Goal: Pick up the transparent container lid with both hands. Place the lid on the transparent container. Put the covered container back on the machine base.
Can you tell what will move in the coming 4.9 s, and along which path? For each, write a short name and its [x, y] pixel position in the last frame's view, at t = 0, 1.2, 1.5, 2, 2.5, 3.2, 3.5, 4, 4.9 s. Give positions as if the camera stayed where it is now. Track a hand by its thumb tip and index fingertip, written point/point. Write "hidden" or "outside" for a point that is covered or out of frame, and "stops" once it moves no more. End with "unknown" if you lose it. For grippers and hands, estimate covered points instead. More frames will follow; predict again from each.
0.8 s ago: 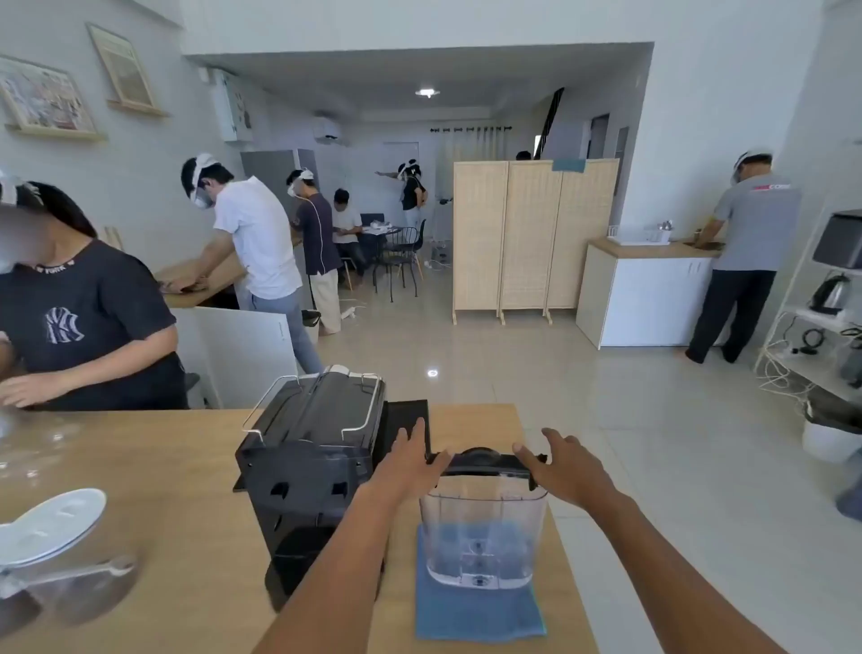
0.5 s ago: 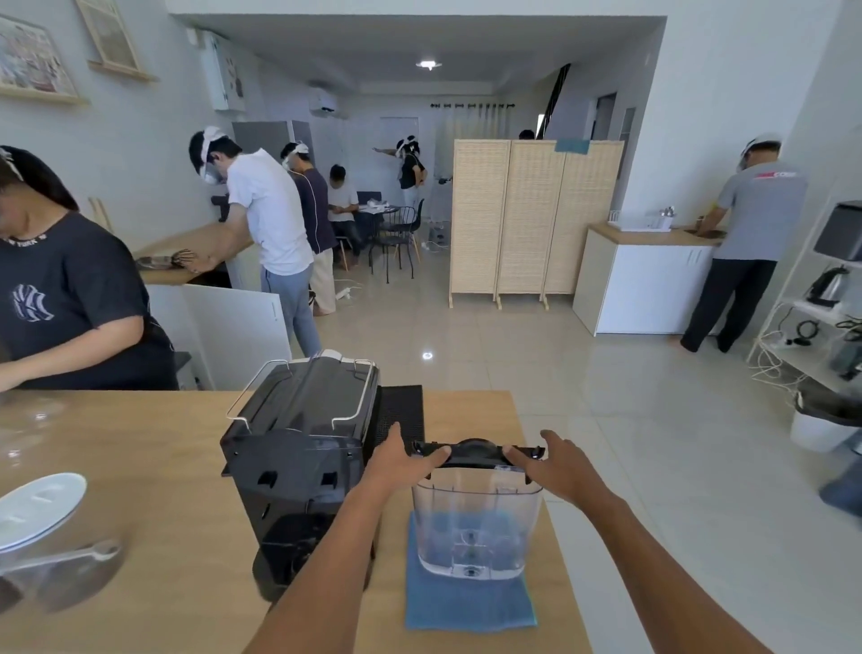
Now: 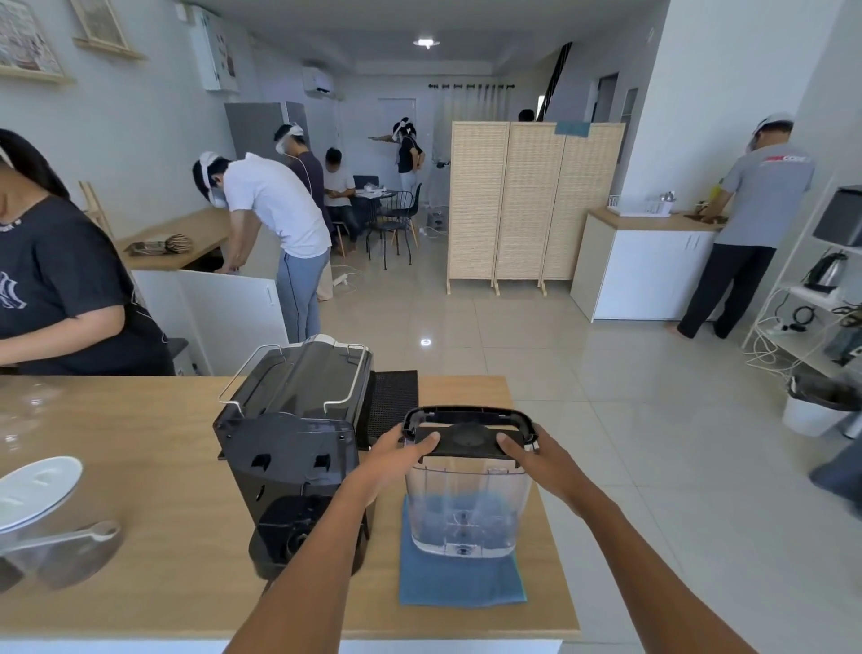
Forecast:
black container lid: [469, 432] [472, 445] [473, 449] [473, 450] [464, 454] [310, 429] [260, 414] [244, 410] [268, 446]
transparent water tank: [466, 502] [466, 502] [466, 502] [467, 510] [461, 514] [322, 504] [271, 495] [260, 481] [277, 510]
left hand: [439, 434]/[425, 426] [457, 452]/[420, 408] [465, 465]/[425, 413] [450, 495]/[419, 419] [431, 503]/[405, 422] [282, 482]/[247, 414] [233, 459]/[202, 393] [227, 454]/[186, 394] [244, 485]/[206, 425]
right hand: [496, 435]/[507, 424] [495, 460]/[521, 416] [494, 469]/[522, 416] [488, 495]/[520, 423] [485, 498]/[517, 425] [343, 467]/[396, 386] [292, 458]/[345, 388] [280, 445]/[327, 384] [289, 480]/[337, 421]

